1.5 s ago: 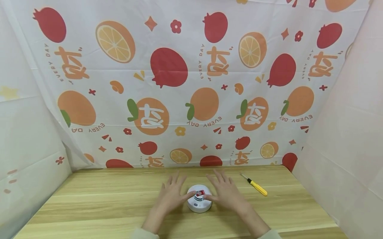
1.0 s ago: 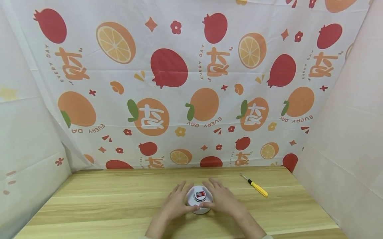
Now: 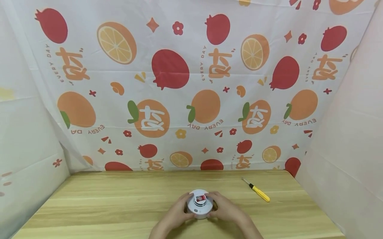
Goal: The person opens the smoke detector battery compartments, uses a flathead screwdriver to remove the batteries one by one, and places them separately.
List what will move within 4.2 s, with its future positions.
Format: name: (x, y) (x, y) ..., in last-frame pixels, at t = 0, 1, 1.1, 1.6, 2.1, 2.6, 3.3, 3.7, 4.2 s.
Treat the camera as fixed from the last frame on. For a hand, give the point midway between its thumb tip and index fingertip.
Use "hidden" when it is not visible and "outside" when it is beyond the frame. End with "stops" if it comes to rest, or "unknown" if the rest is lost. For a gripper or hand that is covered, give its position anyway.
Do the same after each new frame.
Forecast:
white round smoke detector: (200, 204) (200, 204) (200, 204) (199, 203) (198, 200) (198, 198) stops
left hand: (185, 206) (185, 207) (185, 207) (184, 205) (184, 200) (184, 199) (180, 194) stops
right hand: (195, 206) (196, 206) (196, 206) (195, 203) (195, 203) (197, 200) (197, 194) stops

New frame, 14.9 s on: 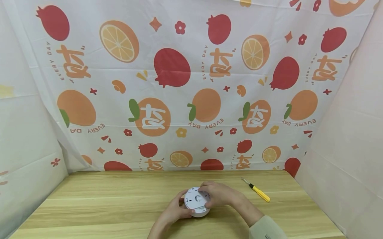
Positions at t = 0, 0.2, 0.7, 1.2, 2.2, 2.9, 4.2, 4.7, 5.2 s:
white detector cover plate: (197, 199) (197, 198) (197, 197) (198, 196) (205, 191) (216, 188) (229, 188) stops
right hand: (192, 200) (192, 201) (190, 199) (191, 199) (198, 194) (209, 191) (222, 191) stops

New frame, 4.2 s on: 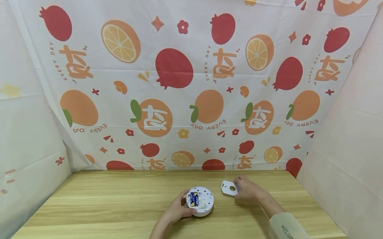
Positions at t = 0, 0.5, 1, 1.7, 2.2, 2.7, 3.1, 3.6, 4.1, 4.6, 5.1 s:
yellow-handled flathead screwdriver: (260, 191) (260, 191) (260, 191) (260, 191) (260, 191) (258, 191) (259, 191) (258, 190) (254, 191) (245, 192) (239, 194)
right hand: (225, 192) (225, 194) (226, 194) (226, 193) (247, 188) (254, 197) (254, 196) (253, 196) (249, 196) (241, 197) (235, 199)

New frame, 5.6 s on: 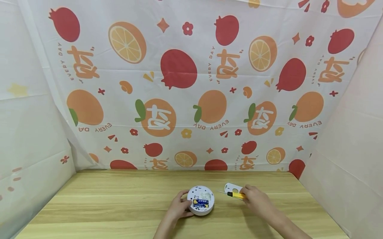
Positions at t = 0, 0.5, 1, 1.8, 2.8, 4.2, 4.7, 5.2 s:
yellow-handled flathead screwdriver: (237, 195) (232, 197) (231, 199) (230, 200) (225, 196) (222, 196) (226, 196) (230, 200)
right hand: (232, 199) (228, 200) (226, 201) (227, 200) (223, 194) (218, 194) (223, 195) (225, 201)

